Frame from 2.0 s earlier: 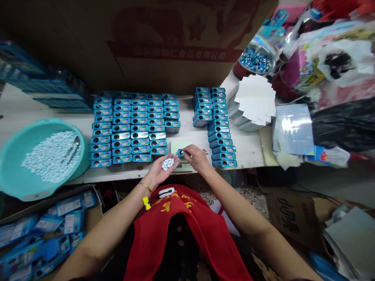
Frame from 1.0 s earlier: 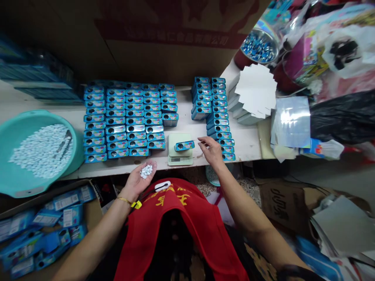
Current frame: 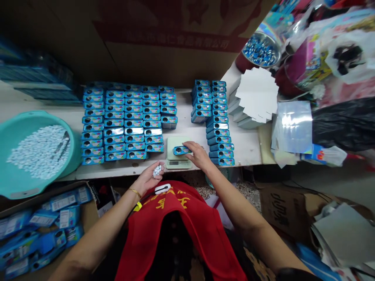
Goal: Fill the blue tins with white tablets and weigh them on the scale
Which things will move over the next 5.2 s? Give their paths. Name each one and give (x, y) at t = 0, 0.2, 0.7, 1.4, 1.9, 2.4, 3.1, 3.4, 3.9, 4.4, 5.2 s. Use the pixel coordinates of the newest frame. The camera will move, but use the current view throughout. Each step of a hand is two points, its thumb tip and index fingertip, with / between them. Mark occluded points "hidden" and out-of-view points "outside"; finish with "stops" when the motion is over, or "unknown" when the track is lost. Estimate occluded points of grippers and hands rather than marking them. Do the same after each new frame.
blue tin: (182, 150) (181, 151) (176, 161) (175, 161) (178, 159) (181, 155) (181, 150) (181, 150) (181, 150) (181, 150) (169, 128)
handful of white tablets: (157, 170) (157, 170) (163, 165) (164, 166) (164, 164) (159, 164) (149, 181) (146, 185) (153, 179) (150, 175) (176, 155)
left hand: (160, 162)/(163, 163) (160, 161)/(162, 162) (165, 156)/(167, 158) (166, 155)/(168, 158) (168, 155)/(170, 157) (161, 154)/(163, 157) (154, 172)/(155, 171) (150, 177)/(149, 178) (154, 171)/(157, 170) (154, 167)/(154, 170) (181, 155)/(181, 156)
right hand: (185, 154)/(182, 144) (183, 156)/(180, 146) (180, 166)/(176, 155) (180, 167)/(175, 157) (178, 169)/(172, 159) (181, 159)/(182, 148) (153, 185)/(152, 183) (151, 190)/(150, 190) (181, 151)/(177, 150) (191, 154)/(193, 142) (174, 132)/(169, 124)

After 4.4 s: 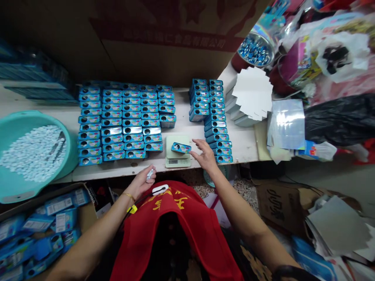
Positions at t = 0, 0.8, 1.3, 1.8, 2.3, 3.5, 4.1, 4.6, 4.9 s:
blue tin: (181, 148) (168, 127) stops
blue tin: (200, 113) (200, 113) (198, 114) (195, 144) stops
handful of white tablets: (150, 174) (175, 153) (167, 169) (164, 169) (162, 184) (172, 165) (171, 174) (183, 171) (185, 167)
left hand: (154, 166)/(154, 168) (181, 153)/(180, 154) (169, 161)/(170, 159) (165, 161)/(168, 160) (165, 174)/(168, 175) (173, 159)/(175, 155) (171, 168)/(174, 162) (185, 166)/(188, 160) (187, 162)/(191, 155)
right hand: (191, 152)/(192, 140) (172, 131)/(168, 123) (200, 115)/(198, 118) (190, 152)/(187, 149) (168, 184)/(166, 181) (193, 144)/(189, 142) (221, 140)/(216, 138) (188, 168)/(182, 166) (192, 160)/(189, 160)

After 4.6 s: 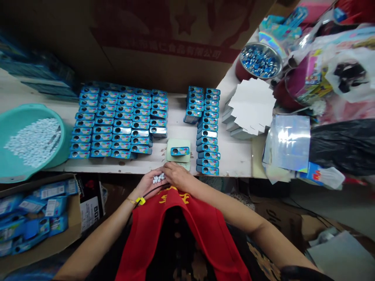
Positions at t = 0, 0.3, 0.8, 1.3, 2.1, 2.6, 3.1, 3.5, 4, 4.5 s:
handful of white tablets: (158, 178) (161, 174) (154, 170) (141, 174) (148, 176) (155, 172) (150, 182) (158, 168) (147, 174) (141, 176)
left hand: (162, 173)/(165, 168) (165, 169)/(170, 163) (156, 166)/(161, 160) (143, 169)/(145, 163) (150, 171)/(153, 166) (158, 166)/(162, 162) (154, 173)/(157, 173) (159, 160)/(165, 158) (148, 167)/(153, 162) (143, 171)/(146, 165)
right hand: (164, 176)/(159, 173) (170, 168)/(168, 168) (178, 152)/(174, 150) (194, 145)/(194, 142) (187, 151)/(187, 148) (172, 158)/(168, 156) (157, 182)/(154, 181) (173, 156)/(170, 155) (189, 147)/(184, 145) (192, 150)/(190, 142)

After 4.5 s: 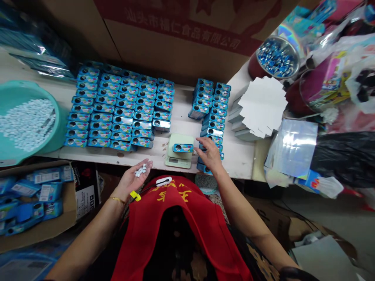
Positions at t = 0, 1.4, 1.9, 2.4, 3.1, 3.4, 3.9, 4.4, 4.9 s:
handful of white tablets: (141, 170) (159, 162) (156, 164) (154, 165) (159, 172) (157, 168) (150, 181) (149, 178) (137, 178)
left hand: (143, 166)/(147, 159) (160, 154)/(167, 152) (152, 153)/(150, 152) (158, 158)/(158, 159) (162, 161)/(167, 158) (159, 158)/(166, 155) (154, 169)/(162, 166) (151, 168)/(159, 165) (139, 170)/(141, 171)
right hand: (197, 148)/(196, 139) (179, 149)/(174, 146) (196, 162)/(190, 160) (191, 171)/(186, 170) (166, 169)/(162, 169) (181, 150)/(176, 147) (155, 181)/(150, 180) (187, 149)/(184, 146) (187, 154)/(187, 139)

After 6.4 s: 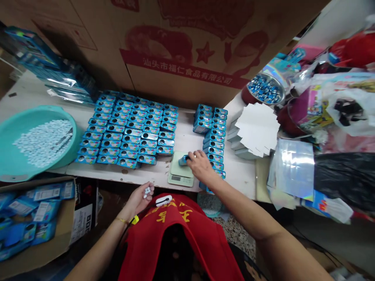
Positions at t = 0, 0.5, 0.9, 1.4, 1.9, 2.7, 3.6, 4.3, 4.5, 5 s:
blue tin: (187, 160) (186, 164) (186, 164) (186, 164) (186, 164) (186, 164) (145, 169) stops
blue tin: (203, 126) (203, 126) (203, 126) (203, 126) (203, 126) (203, 126) (203, 126) (199, 130) (188, 153) (184, 166)
handful of white tablets: (146, 192) (156, 187) (152, 180) (159, 179) hidden hidden hidden hidden hidden hidden
left hand: (150, 184)/(151, 185) (157, 184)/(159, 178) (155, 183)/(155, 176) (166, 179)/(165, 176) (185, 168)/(189, 165) (148, 178)/(149, 174) (142, 182)/(142, 180) (151, 186)/(152, 182) (157, 183)/(156, 181) (149, 180)/(147, 178)
right hand: (191, 161)/(188, 162) (202, 172)/(199, 170) (198, 171)/(196, 160) (188, 166)/(187, 166) (201, 172)/(197, 170) (202, 172)/(201, 163) (147, 176)/(144, 168) (201, 131)/(198, 133) (193, 155)/(189, 155) (208, 167)/(205, 162)

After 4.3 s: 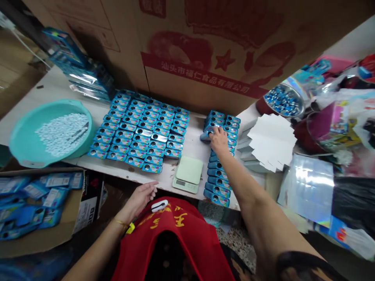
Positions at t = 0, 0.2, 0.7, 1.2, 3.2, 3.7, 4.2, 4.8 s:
blue tin: (209, 136) (195, 158) (190, 171) stops
small handful of white tablets: hidden hidden hidden hidden hidden (56, 142) (94, 179) (152, 208)
left hand: (156, 188)/(158, 184) (162, 186)/(161, 183) (155, 182)/(153, 179) (152, 184)/(151, 181) (84, 143)/(82, 142) (54, 132)/(62, 132) (93, 168)/(95, 170) (156, 193)/(166, 190)
right hand: (211, 137)/(208, 139) (201, 162)/(197, 161) (216, 176)/(214, 170) (209, 177)/(206, 172) unknown

